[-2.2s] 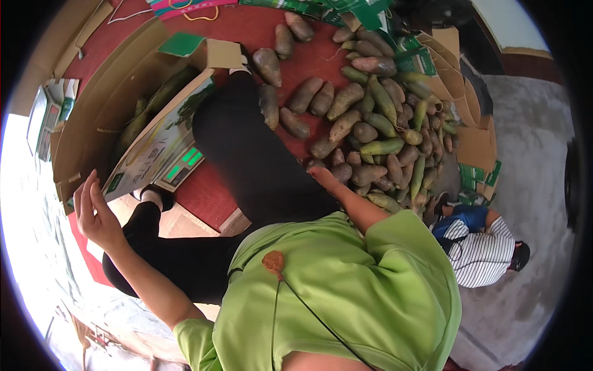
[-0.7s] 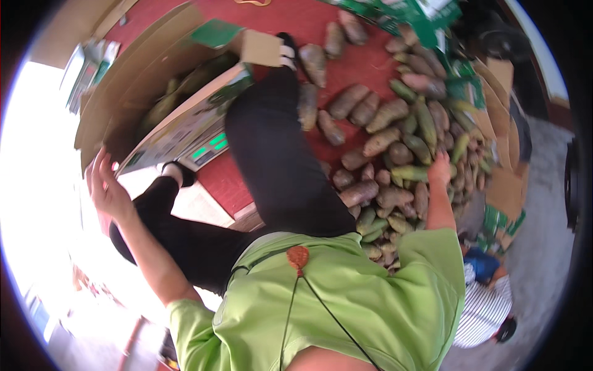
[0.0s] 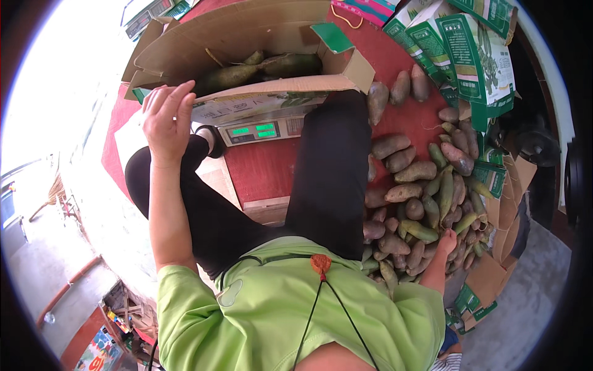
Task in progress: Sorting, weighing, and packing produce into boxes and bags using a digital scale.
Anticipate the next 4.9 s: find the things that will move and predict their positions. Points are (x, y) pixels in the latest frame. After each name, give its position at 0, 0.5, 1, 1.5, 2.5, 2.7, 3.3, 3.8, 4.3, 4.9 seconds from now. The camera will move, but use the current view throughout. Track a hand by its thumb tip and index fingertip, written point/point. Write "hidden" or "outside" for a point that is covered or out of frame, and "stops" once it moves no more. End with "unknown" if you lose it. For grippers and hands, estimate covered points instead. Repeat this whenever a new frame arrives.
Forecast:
green and white cardboard box with open flaps: (252, 67) (252, 67) (252, 67) (252, 67) (252, 67) (252, 67) (252, 67) (246, 69) (235, 68) (184, 63)
large green radish: hidden (456, 234) (449, 172) (417, 151) (390, 167) (380, 184) hidden hidden hidden hidden
left hand: (194, 93)/(190, 83) (205, 101)/(199, 92) (193, 95)/(189, 88) (191, 97)/(187, 92) (146, 95)/(149, 86) (98, 113)/(101, 97) (147, 104)/(152, 107) (152, 103)/(162, 99) (153, 102)/(163, 98) (133, 94)/(140, 98)
right hand: (448, 230)/(449, 229) (475, 239)/(474, 236) (483, 190)/(482, 185) (467, 156)/(463, 149) (421, 183)/(419, 178) (430, 157)/(429, 148) (378, 53)/(378, 46) (363, 59)/(358, 45) (359, 37)/(350, 30) outside

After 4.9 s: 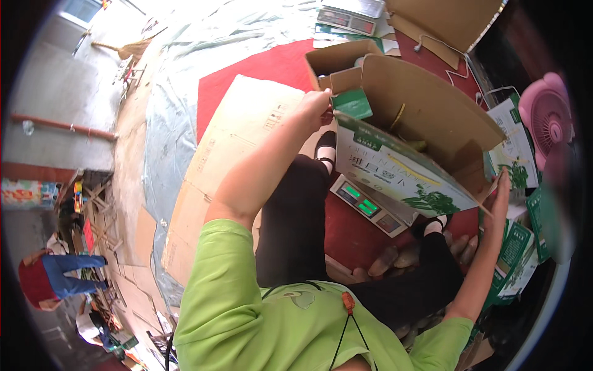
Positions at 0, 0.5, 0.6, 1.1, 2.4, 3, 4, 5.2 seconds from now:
green and white cardboard box with open flaps: (415, 144) (262, 115) (244, 119) (189, 225) (200, 257) (189, 263) hidden hidden
left hand: (330, 88)/(333, 100) (182, 106)/(190, 113) (169, 117)/(181, 123) (140, 211)/(151, 214) (256, 243)/(252, 233) (258, 245)/(256, 237) (390, 205)/(399, 195) (378, 208)/(389, 198)
right hand: (506, 176)/(501, 168) (402, 59)/(408, 56) (360, 64)/(376, 63) (228, 203)/(255, 189) (482, 191)/(477, 184) (465, 202)/(464, 192) (506, 236)/(505, 226) (559, 243)/(552, 239)

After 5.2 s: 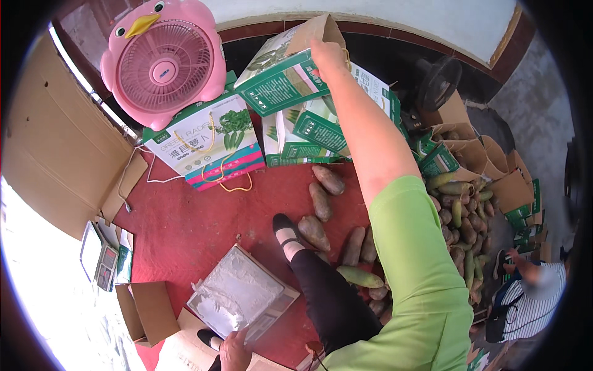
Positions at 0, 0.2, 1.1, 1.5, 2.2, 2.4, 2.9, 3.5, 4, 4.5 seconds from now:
green and white carton with yellow rope handles: (289, 70) (286, 72) (208, 313) (208, 316) (214, 315) (215, 313) (217, 313) (209, 312) (212, 315) (215, 314)
green radish: (440, 290) (440, 290) (440, 290) (440, 290) (440, 290) (440, 290) (440, 290) (440, 290) (440, 272) (437, 268)
left hand: (253, 343)/(245, 328) (249, 342)/(244, 330) (153, 359)/(142, 350) (179, 370)/(156, 358) (207, 355)/(200, 348) (217, 358)/(210, 355) (238, 352)/(234, 339) (233, 354)/(230, 342) stops
right hand: (315, 39)/(313, 54) (322, 36)/(321, 47) (239, 349)/(237, 331) (269, 316)/(263, 307) (289, 281)/(278, 267) (360, 244)/(353, 232) (390, 296)/(389, 293) (417, 275)/(419, 273) (419, 262)/(420, 266) (422, 260)/(422, 265)

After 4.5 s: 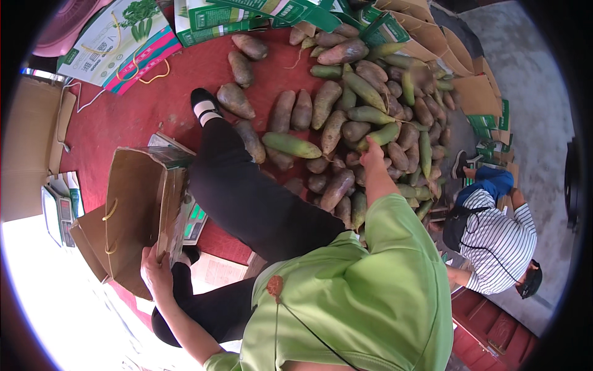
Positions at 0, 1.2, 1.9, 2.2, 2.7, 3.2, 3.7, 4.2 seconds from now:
large green radish: (291, 146) (291, 146) (291, 146) (286, 144) (287, 141) (294, 143) (203, 105) (123, 220)
green radish: (381, 136) (135, 211) (155, 207) (155, 207) (155, 207) (155, 207) (155, 207) hidden
left hand: (165, 257)/(159, 243) (167, 249)/(164, 236) (163, 252)/(158, 238) (161, 254)/(157, 240) (165, 249)/(163, 240) stops
right hand: (368, 134)/(370, 140) (133, 220)/(140, 205) (289, 112)/(290, 100) (302, 153)/(305, 130) (299, 155)/(299, 130) (299, 155)/(305, 134) (233, 112)/(222, 77) (143, 212)/(128, 195)

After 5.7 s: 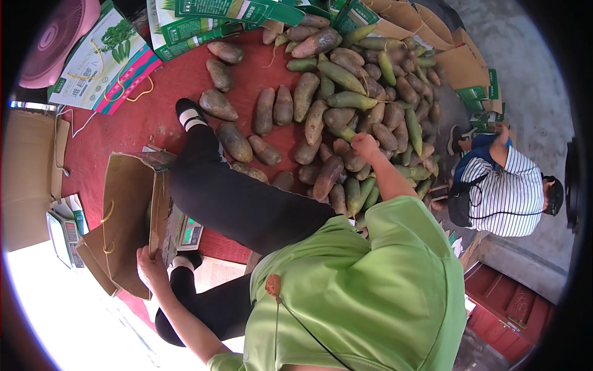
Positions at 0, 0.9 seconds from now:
right hand: (351, 146)/(351, 142) (367, 95)/(372, 92)

